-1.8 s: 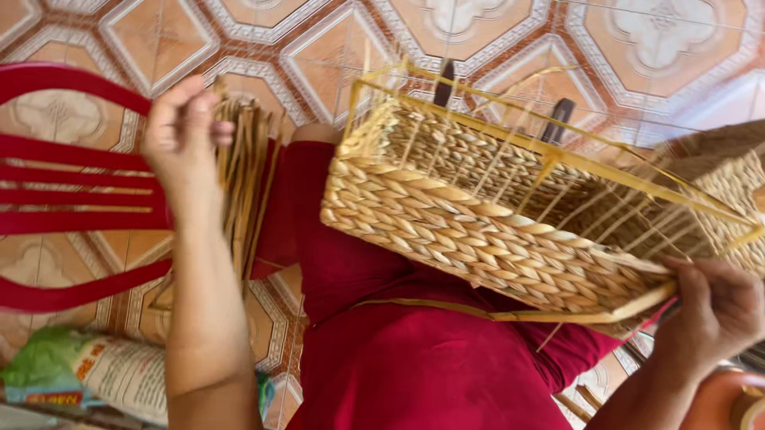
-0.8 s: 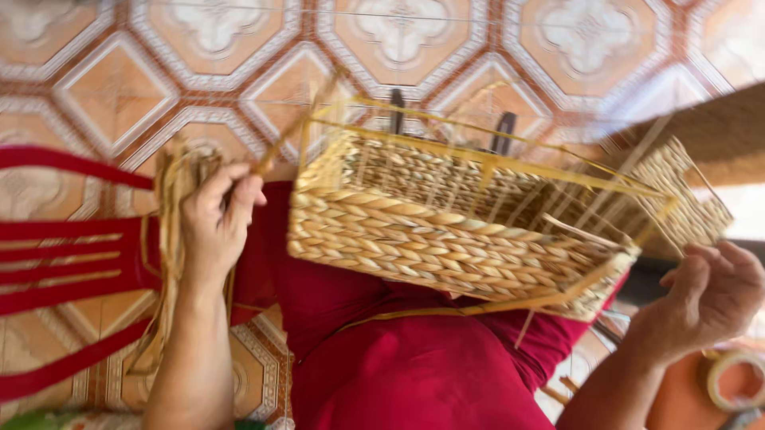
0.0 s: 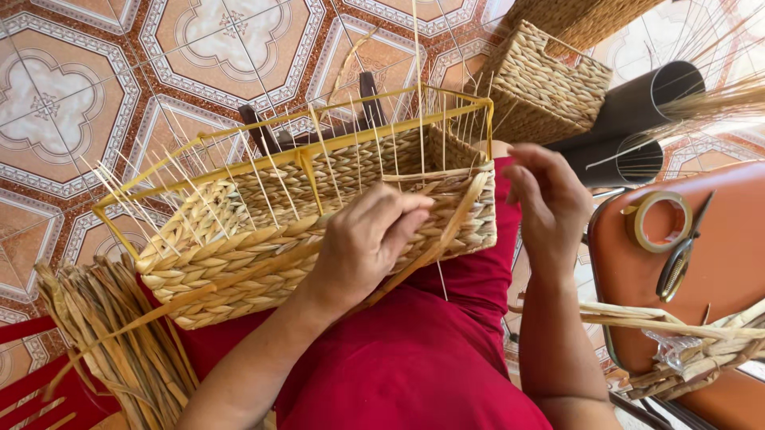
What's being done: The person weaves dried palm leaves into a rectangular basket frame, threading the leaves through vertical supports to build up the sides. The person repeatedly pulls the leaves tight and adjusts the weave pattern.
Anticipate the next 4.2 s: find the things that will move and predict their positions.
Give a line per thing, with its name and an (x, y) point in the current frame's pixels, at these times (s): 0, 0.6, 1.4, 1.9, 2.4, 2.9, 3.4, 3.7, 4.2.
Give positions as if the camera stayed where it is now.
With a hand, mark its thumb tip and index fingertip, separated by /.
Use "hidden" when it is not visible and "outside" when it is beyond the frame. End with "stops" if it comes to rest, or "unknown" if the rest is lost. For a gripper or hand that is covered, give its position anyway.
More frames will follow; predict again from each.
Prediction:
dried palm leaf strip: (430, 253) (430, 251) hidden hidden hidden hidden (377, 265) hidden hidden
dried palm leaf strip: (215, 287) (262, 272) (276, 282) (257, 235) (413, 265) (324, 196) (406, 200) (328, 238) (273, 261)
left hand: (430, 217)/(428, 203) (469, 182)/(457, 179) (446, 208)/(454, 170) (431, 183)/(412, 163) (474, 194)/(476, 174) (440, 220)/(434, 164) (385, 214)/(372, 208) (430, 219)/(423, 188) (409, 194)/(407, 181)
right hand: (509, 170)/(507, 156) (490, 183)/(495, 178) (477, 152)/(480, 145) (450, 169)/(457, 158) (462, 159)/(462, 155) (455, 164)/(457, 158) (452, 163)/(459, 158) (453, 162)/(458, 145) (429, 187)/(427, 173)

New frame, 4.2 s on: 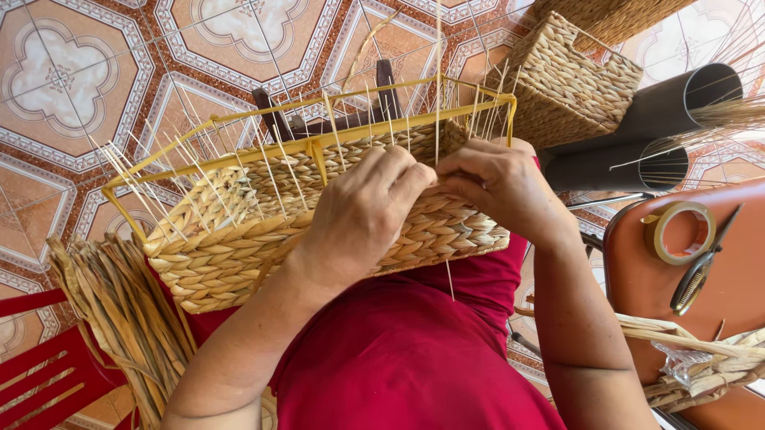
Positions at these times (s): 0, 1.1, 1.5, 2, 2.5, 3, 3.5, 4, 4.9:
dried palm leaf strip: hidden (399, 235) (405, 235) hidden hidden hidden hidden hidden (237, 279)
dried palm leaf strip: (281, 253) (277, 223) (282, 202) (287, 179) (291, 160) (279, 202) (269, 243) (364, 203) (269, 239)
left hand: (424, 192)/(423, 178) (388, 207)/(365, 145) (405, 201)/(395, 170) (385, 204)/(388, 193) (418, 175)/(419, 158) (392, 193)/(383, 165) (398, 198)/(400, 184) (347, 217)/(344, 215) (386, 176)/(376, 153)
right hand: (444, 185)/(443, 170) (438, 169)/(439, 167) (449, 158)/(449, 154) (427, 187)/(424, 164) (435, 169)/(438, 161) (416, 184)/(414, 173) (421, 169)/(425, 161) (411, 194)/(404, 171) (411, 175)/(412, 166)

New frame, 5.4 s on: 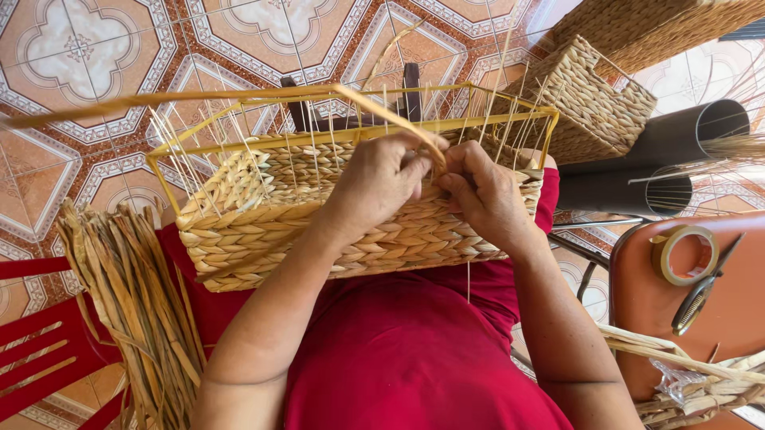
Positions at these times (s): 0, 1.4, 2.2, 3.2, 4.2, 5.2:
dried palm leaf strip: (269, 251) (341, 205) (373, 223) (286, 139) (302, 336) hidden
dried palm leaf strip: (239, 96) (288, 125) (257, 211) (219, 309) (227, 255) (339, 74)
left hand: (430, 154)/(432, 145) (326, 152)/(314, 136) (353, 199)/(348, 191) (378, 208)/(363, 204) (368, 237)/(345, 186) (385, 222)/(370, 213)
right hand: (447, 177)/(448, 165) (412, 179)/(415, 167) (414, 179)/(410, 172) (399, 180)/(402, 168) (395, 176)/(400, 165) (389, 171)/(389, 155)

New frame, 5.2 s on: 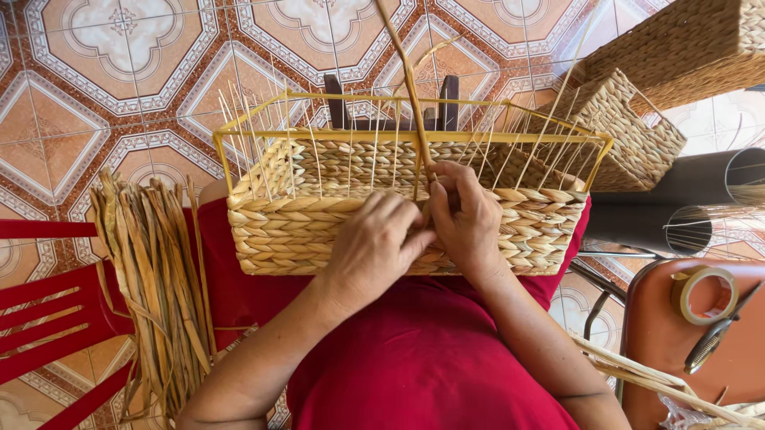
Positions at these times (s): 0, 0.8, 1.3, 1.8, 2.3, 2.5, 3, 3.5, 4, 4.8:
rectangular woven basket with yellow frame: (409, 188) (410, 191) (409, 192) (426, 191) (418, 184) (426, 185) (434, 182) stops
dried palm leaf strip: hidden (383, 278) (374, 274) (374, 274) (374, 274) (403, 215) (320, 139) (299, 104) (297, 153) (292, 262)
dried palm leaf strip: (409, 84) (420, 168) (351, 169) (322, 207) (330, 192) (330, 192) (372, 185) (352, 134) (326, 73) (348, 175)
left hand: (425, 230)/(412, 220) (374, 211)/(364, 195) (316, 213)/(310, 190) (275, 231)/(241, 195) (413, 272)/(384, 190) (391, 231)/(403, 198) (363, 212)/(341, 194) (421, 157)/(413, 166) (409, 201)/(410, 164) (342, 177)/(347, 159)
right hand: (437, 181)/(441, 167) (425, 201)/(431, 176) (612, 197)/(622, 189) (605, 186)/(598, 175) (613, 171)/(626, 158) (514, 190)/(513, 166) (413, 176)/(412, 162) (439, 165)/(435, 159) (422, 168)/(417, 161) (397, 181)/(396, 163)

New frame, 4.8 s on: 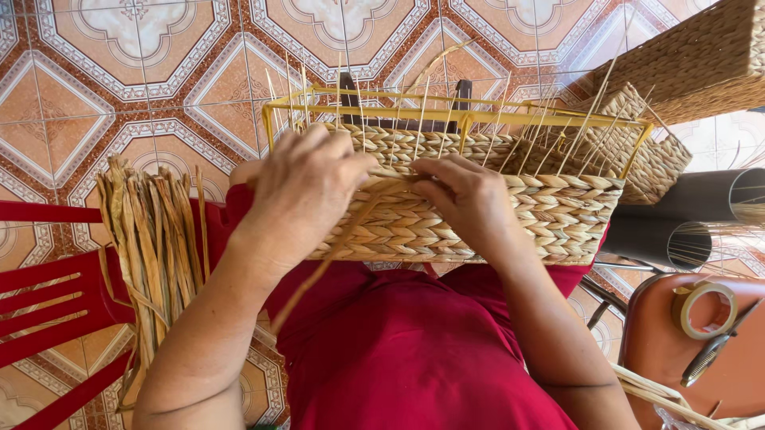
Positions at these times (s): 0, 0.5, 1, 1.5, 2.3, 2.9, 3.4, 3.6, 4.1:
dried palm leaf strip: (329, 257) (337, 257) (340, 260) (303, 277) stops
dried palm leaf strip: (382, 174) (435, 87) (332, 184) hidden hidden hidden hidden hidden hidden
dried palm leaf strip: hidden hidden hidden hidden (180, 190) (259, 269) (280, 202) (280, 226) (219, 221)
left hand: (366, 175)/(372, 159) (420, 152)/(421, 145) (359, 183)/(346, 182) (180, 202)/(174, 194) (187, 213)/(194, 206) (400, 255)/(401, 227) (284, 211)/(283, 212) (279, 236)/(285, 233) (222, 234)/(229, 221)
right hand: (419, 183)/(420, 164) (439, 162)/(435, 157) (424, 175)/(430, 159) (521, 161)/(518, 157) (485, 177)/(483, 175) (440, 236)/(438, 228) (626, 191)/(630, 173) (621, 209)/(620, 191) (623, 201)/(633, 185)

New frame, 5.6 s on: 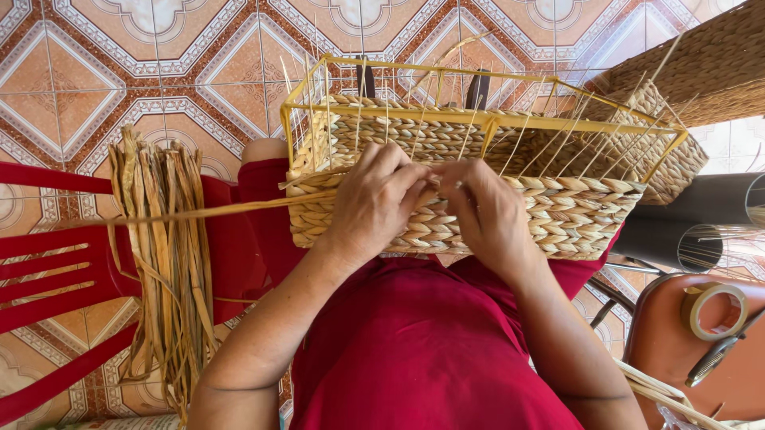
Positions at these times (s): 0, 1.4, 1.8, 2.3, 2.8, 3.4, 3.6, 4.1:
dried palm leaf strip: hidden (410, 67) (362, 212) hidden hidden hidden (333, 230) hidden
dried palm leaf strip: (239, 208) (229, 271) (249, 185) (260, 193) (215, 176) (232, 262) (214, 262) (224, 275)
left hand: (435, 189)/(423, 175) (421, 162)/(414, 158) (363, 176)/(354, 155) (393, 216)/(393, 178) (373, 174)/(349, 163) (388, 190)/(395, 182) (349, 186)/(332, 152) (371, 208)/(350, 174)
right hand: (446, 184)/(447, 182) (429, 157)/(429, 150) (415, 163)/(416, 158) (422, 154)/(420, 134) (392, 161)/(397, 153) (390, 164)/(389, 160) (388, 172)/(390, 161) (399, 156)/(401, 141)

